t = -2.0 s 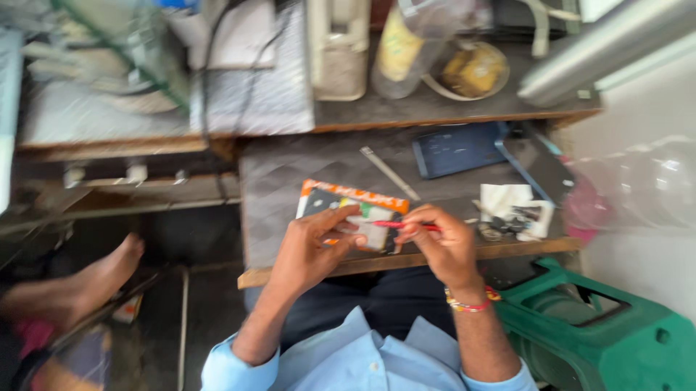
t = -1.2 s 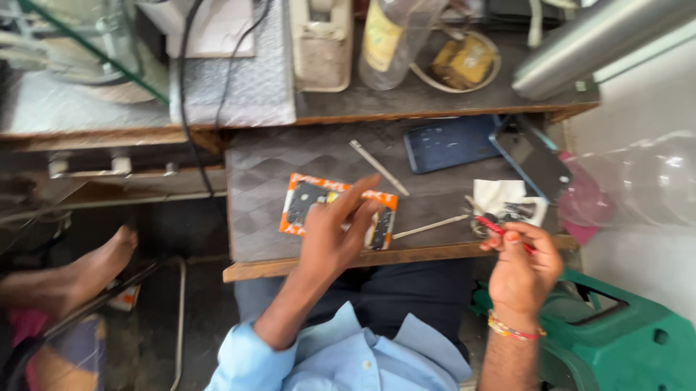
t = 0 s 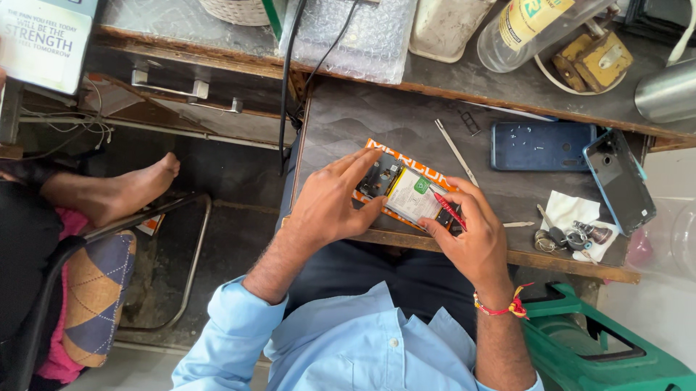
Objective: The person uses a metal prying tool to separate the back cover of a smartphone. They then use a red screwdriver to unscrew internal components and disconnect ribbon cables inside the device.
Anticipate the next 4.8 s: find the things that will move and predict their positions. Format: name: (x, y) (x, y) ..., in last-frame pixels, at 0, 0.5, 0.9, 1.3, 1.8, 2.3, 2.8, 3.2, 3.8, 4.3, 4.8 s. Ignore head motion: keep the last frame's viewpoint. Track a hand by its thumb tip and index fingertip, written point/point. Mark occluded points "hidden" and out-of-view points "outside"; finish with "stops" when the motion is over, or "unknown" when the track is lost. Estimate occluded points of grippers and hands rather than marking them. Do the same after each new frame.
red screwdriver: (448, 209) (450, 210) (449, 212) (424, 168) (446, 154) (435, 148) (382, 150) (435, 167) (499, 193) (500, 193) (488, 181)
opened smartphone with exposed battery: (409, 192) (412, 193) (409, 191) (398, 188) (401, 195) (397, 191) (391, 196) (391, 195) (397, 195) (402, 189) (413, 193)
orange Mercury flat pack: (412, 186) (414, 186) (411, 185) (400, 184) (403, 188) (399, 187) (393, 192) (393, 190) (400, 188) (406, 182) (416, 188)
black motherboard cover plate: (380, 175) (384, 164) (380, 167) (381, 169) (407, 177) (405, 136) (393, 120) stops
left hand: (379, 201)/(376, 149) (387, 192)/(379, 177) (366, 202)/(375, 188) (362, 206)/(375, 188) (374, 198)/(375, 155) (357, 213)/(373, 126) (350, 219)/(359, 149) (349, 214)/(361, 153) (349, 207)/(361, 147) (350, 194)/(368, 142) (384, 166)/(376, 117)
right hand: (420, 220)/(445, 197) (424, 219)/(447, 196) (432, 213)/(446, 199) (407, 173)/(415, 160) (427, 168)/(439, 151) (418, 145)/(428, 145) (391, 147)/(389, 146) (414, 167)/(428, 165) (489, 195)/(492, 191) (504, 203)/(509, 185) (492, 193)/(499, 177)

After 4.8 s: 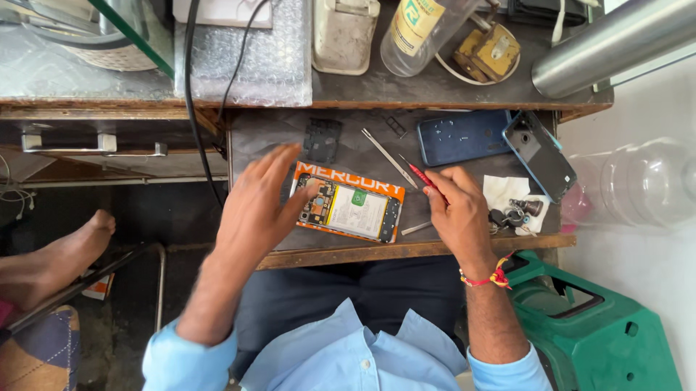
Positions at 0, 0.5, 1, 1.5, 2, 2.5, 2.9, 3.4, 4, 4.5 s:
red screwdriver: (423, 177) (407, 184) (400, 183) (401, 189) (408, 183) (418, 200) stops
black motherboard cover plate: (321, 139) (321, 139) (326, 133) (323, 144) (361, 132) (481, 145) (494, 147) (494, 147) (494, 147) hidden
dark phone back cover with light blue rim: (539, 155) (539, 155) (539, 155) (539, 155) (539, 155) (539, 155) (539, 155) (528, 153) (538, 161) (487, 149)
dark blue phone case: (464, 137) (464, 137) (464, 137) (464, 137) (464, 137) (464, 137) (466, 139) (468, 139) (460, 153) hidden
left hand: (315, 191)/(294, 146) (331, 156)/(326, 114) (326, 154)/(321, 115) (316, 144)/(317, 127) (347, 136)/(347, 123) (458, 153)/(456, 128) (431, 175)/(439, 126) (447, 174)/(445, 115) (438, 184)/(439, 130) (456, 182)/(455, 121)
right hand: (427, 189)/(429, 173) (423, 194)/(430, 176) (423, 195)/(430, 179) (427, 198)/(433, 183) (429, 197)/(435, 182) (532, 201)/(534, 195) (544, 201)/(555, 191) (528, 192)/(544, 178) (562, 194)/(564, 188) (520, 173)/(518, 167)

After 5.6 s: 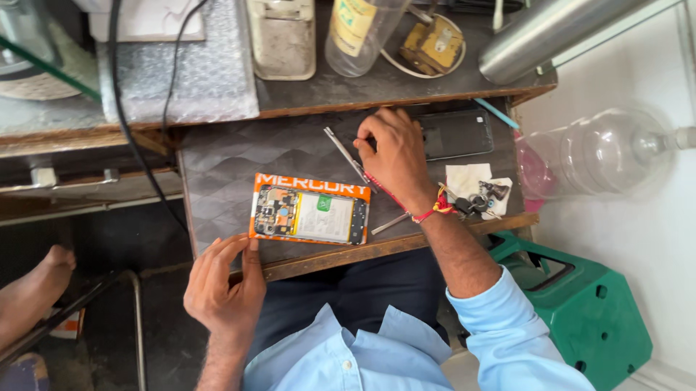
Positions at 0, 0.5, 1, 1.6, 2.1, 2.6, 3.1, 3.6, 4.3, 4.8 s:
red screwdriver: (372, 182) (372, 182) (372, 182) (404, 166) (439, 191) (424, 193) (393, 205) (383, 202) (383, 179) (395, 184)
opened smartphone with exposed battery: (311, 215) (311, 215) (303, 213) (303, 214) (304, 205) (304, 197) (305, 195) (297, 192) (279, 179) (281, 181)
orange Mercury flat pack: (311, 209) (306, 209) (302, 206) (301, 208) (302, 199) (303, 192) (303, 190) (297, 188) (278, 180) (280, 181)
left hand: (250, 239)/(243, 241) (250, 241)/(244, 241) (248, 241)/(236, 231) (252, 238)/(238, 222) (249, 221)/(236, 195) (265, 206)/(240, 172) (298, 237)/(238, 173) (294, 232)/(231, 169) (284, 218)/(206, 168) (283, 214)/(204, 168)
right hand: (357, 143)/(364, 139) (446, 152)/(451, 142) (391, 194)/(398, 179) (402, 190)/(407, 187) (443, 199)/(442, 193) (393, 196)/(390, 196) (354, 218)/(351, 193) (345, 216)/(339, 191) (340, 190)/(341, 180) (389, 183)/(384, 178)

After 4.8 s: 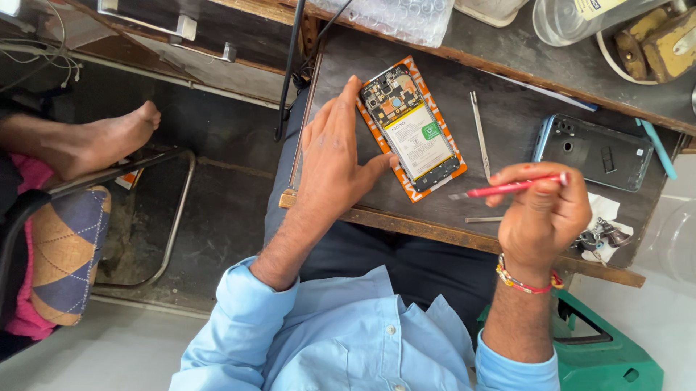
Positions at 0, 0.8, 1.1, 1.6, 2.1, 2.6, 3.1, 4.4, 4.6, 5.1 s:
red screwdriver: (511, 187) (475, 184) (458, 190) (451, 187) (445, 185) (427, 181) hidden (598, 197) (598, 197) (626, 239)
dark phone back cover with light blue rim: (594, 153) (594, 153) (594, 153) (594, 153) (594, 153) (594, 153) (594, 153) (594, 153) (594, 153) (642, 176)
small black SIM tray: (608, 160) (608, 160) (608, 160) (608, 160) (608, 160) (608, 160) (608, 160) (608, 160) (608, 160) (658, 194)
left hand: (394, 163)/(351, 78) (399, 154)/(350, 69) (399, 154)/(349, 71) (400, 153)/(349, 71) (400, 153)/(351, 71) (398, 152)/(350, 70) (398, 149)/(353, 66) (400, 148)/(376, 78) stops
right hand: (548, 190)/(530, 179) (487, 192)/(496, 173) (463, 193)/(473, 176) (451, 188)/(461, 175) (438, 183)/(448, 174) (429, 193)/(423, 172) (432, 189)/(428, 172) (592, 193)/(594, 179) (604, 194)/(598, 178) (636, 223)/(637, 212)

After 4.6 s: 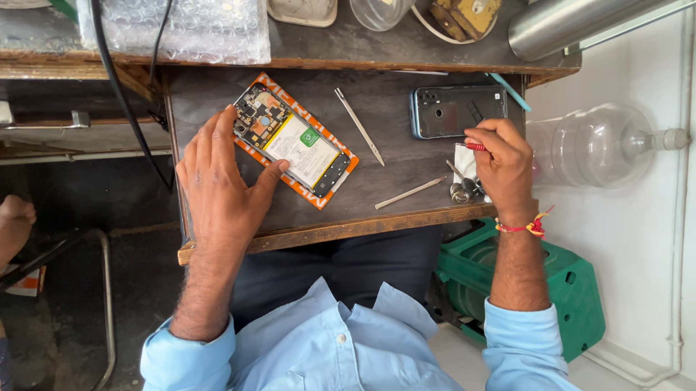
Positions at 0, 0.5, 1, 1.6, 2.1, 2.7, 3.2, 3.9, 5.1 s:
red screwdriver: (476, 147) (503, 176) (494, 75) outside outside (397, 188) (377, 172) (336, 188) (250, 271)
opened smartphone with exposed battery: (291, 139) (291, 141) (286, 144) (285, 146) (285, 142) (286, 146) (277, 144) (273, 141) (265, 138)
orange Mercury flat pack: (293, 139) (292, 141) (288, 144) (286, 147) (286, 142) (287, 145) (278, 144) (274, 141) (265, 137)
dark phone back cover with light blue rim: (459, 112) (494, 119) (496, 12) outside outside (499, 11) stops
small black SIM tray: (475, 112) (510, 130) hidden hidden hidden hidden (464, 0) hidden hidden
left hand: (286, 166)/(229, 109) (285, 167)/(228, 108) (278, 169)/(224, 111) (278, 171)/(222, 112) (276, 169)/(222, 110) (278, 170)/(220, 113) (275, 169)/(214, 114) (273, 166)/(212, 112) (272, 168)/(206, 114)
right hand: (481, 141)/(470, 130) (508, 159)/(502, 150) (493, 67)/(496, 58) outside outside (423, 199)/(413, 173) (395, 171)/(402, 147) (340, 189)/(345, 182) (293, 204)/(291, 198)

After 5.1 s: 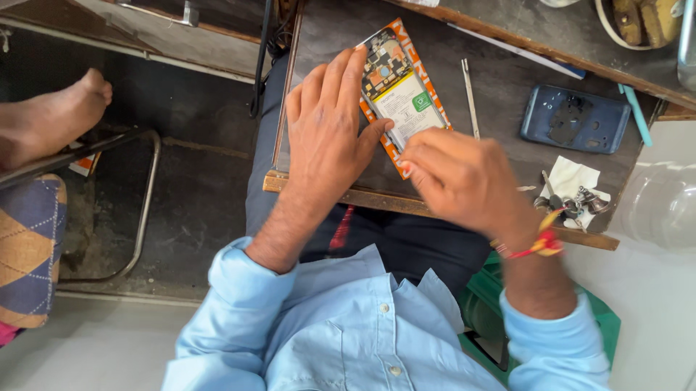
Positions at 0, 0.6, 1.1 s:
right hand: (408, 175)/(409, 168) (418, 182)/(422, 175) (426, 180)/(429, 175)

